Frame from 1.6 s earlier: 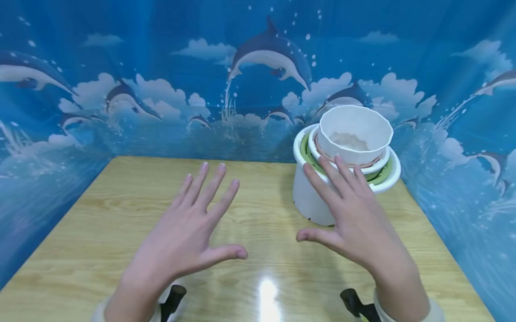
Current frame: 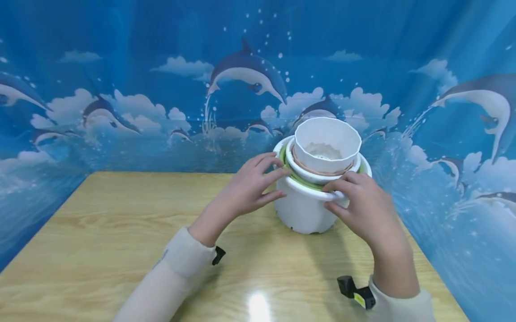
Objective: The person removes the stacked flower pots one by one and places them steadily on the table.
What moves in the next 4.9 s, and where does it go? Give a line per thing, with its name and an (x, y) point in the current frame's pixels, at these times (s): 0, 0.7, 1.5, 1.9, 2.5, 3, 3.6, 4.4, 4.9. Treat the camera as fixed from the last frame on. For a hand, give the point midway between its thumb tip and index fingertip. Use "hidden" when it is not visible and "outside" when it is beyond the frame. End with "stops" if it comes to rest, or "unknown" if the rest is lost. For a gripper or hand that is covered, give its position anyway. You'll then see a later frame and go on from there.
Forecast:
white faceted flower pot: (327, 148) (320, 149) (302, 153) (286, 157) (274, 161) (274, 160) (275, 160) (265, 167) (264, 167)
peach faceted flower pot: (322, 174) (315, 174) (295, 182) (277, 187) (269, 193) (270, 193) (270, 194) (261, 201) (259, 202)
small white round-rimmed flower pot: (321, 179) (312, 180) (294, 188) (278, 193) (269, 199) (270, 200) (269, 200) (261, 207) (260, 209)
green flower pot: (313, 184) (307, 187) (291, 196) (277, 202) (268, 210) (267, 210) (267, 211) (260, 219) (259, 220)
large white flower pot: (310, 206) (305, 207) (288, 216) (275, 222) (265, 229) (265, 230) (265, 230) (257, 238) (255, 239)
left hand: (288, 184) (287, 184) (271, 195) (258, 203) (247, 211) (246, 212) (248, 212) (239, 220) (238, 223)
right hand: (325, 201) (323, 201) (310, 208) (298, 214) (290, 220) (290, 220) (289, 220) (281, 228) (281, 229)

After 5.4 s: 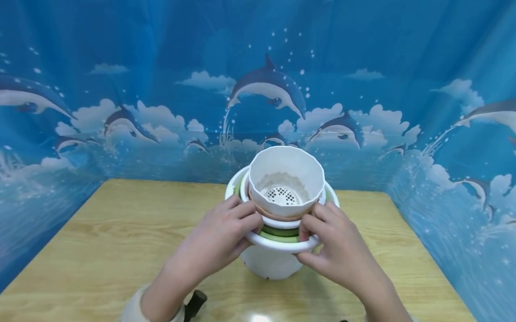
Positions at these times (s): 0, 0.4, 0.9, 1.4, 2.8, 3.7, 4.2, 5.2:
white faceted flower pot: (286, 182) (287, 181) (287, 181) (287, 181) (296, 179) (332, 167) (360, 161) (355, 200)
peach faceted flower pot: (282, 218) (282, 218) (282, 218) (282, 218) (275, 224) (274, 202) (273, 205) (261, 215)
small white round-rimmed flower pot: (281, 224) (281, 224) (281, 224) (281, 224) (280, 232) (277, 233) (273, 241) (260, 256)
green flower pot: (280, 237) (280, 237) (280, 237) (280, 237) (279, 247) (277, 248) (273, 256) (261, 273)
large white flower pot: (275, 256) (276, 255) (276, 255) (276, 255) (275, 264) (273, 265) (268, 273) (257, 290)
left hand: (258, 239) (258, 239) (259, 238) (259, 239) (257, 249) (255, 249) (246, 260) (223, 274)
right hand: (303, 247) (297, 235) (305, 200) (302, 210) (315, 214) (351, 211) (367, 196) (355, 200)

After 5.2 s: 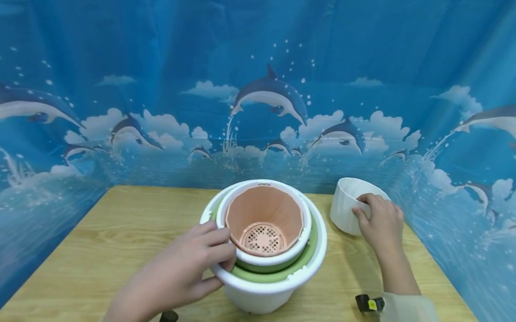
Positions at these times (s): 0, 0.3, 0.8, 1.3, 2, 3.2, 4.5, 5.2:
white faceted flower pot: (357, 205) (363, 203) (370, 203) (377, 200) (383, 196) (370, 199) stops
peach faceted flower pot: (264, 220) (259, 222) (255, 224) (256, 224) (256, 224) (254, 218) (256, 216) (256, 214)
small white round-rimmed flower pot: (264, 260) (257, 265) (253, 268) (249, 260) stops
green flower pot: (265, 276) (258, 281) (254, 284) (250, 276) stops
large white flower pot: (261, 293) (255, 298) (251, 301) (249, 293) stops
left hand: (228, 278) (219, 283) (216, 286) (217, 285) (216, 285) (221, 273) stops
right hand: (357, 205) (361, 207) (369, 208) (374, 207) (351, 197) (271, 249) stops

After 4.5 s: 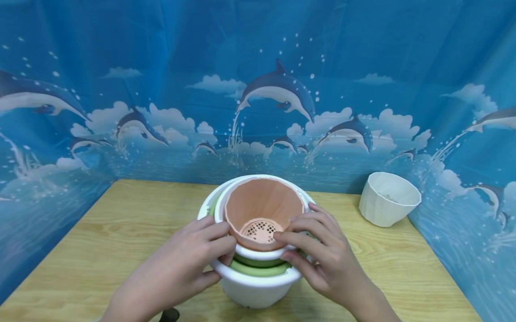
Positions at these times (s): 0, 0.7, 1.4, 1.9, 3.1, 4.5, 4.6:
peach faceted flower pot: (264, 214) (264, 212) (264, 210) (265, 208) (274, 208) (334, 176) (338, 174)
right hand: (278, 250) (279, 248) (279, 248) (280, 250) (299, 241) (353, 224) (356, 222)

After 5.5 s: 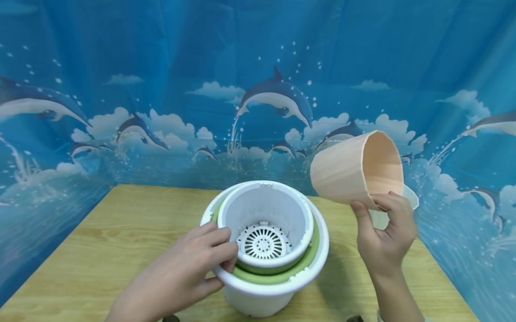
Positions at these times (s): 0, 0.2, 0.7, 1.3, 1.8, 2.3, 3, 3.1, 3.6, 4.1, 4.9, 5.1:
peach faceted flower pot: (358, 171) (347, 177) (335, 195) (332, 218) (335, 216) (335, 212) (338, 204) (338, 203) (342, 197) stops
right hand: (359, 198) (350, 197) (336, 206) (326, 221) (324, 226) (324, 222) (320, 218) (320, 218) (319, 217) (320, 209) (297, 243) (297, 248)

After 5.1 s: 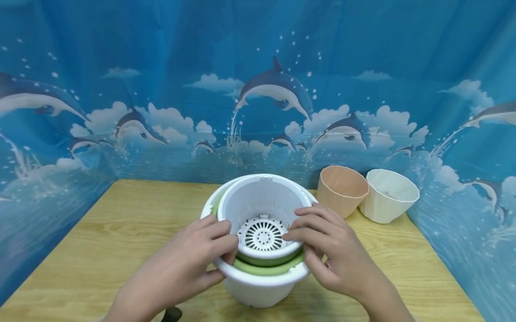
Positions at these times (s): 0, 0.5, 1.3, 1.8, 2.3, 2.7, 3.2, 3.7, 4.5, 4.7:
small white round-rimmed flower pot: (265, 217) (265, 217) (265, 216) (265, 217) (264, 216) (265, 216) (265, 214) (267, 213) (270, 208) (272, 206)

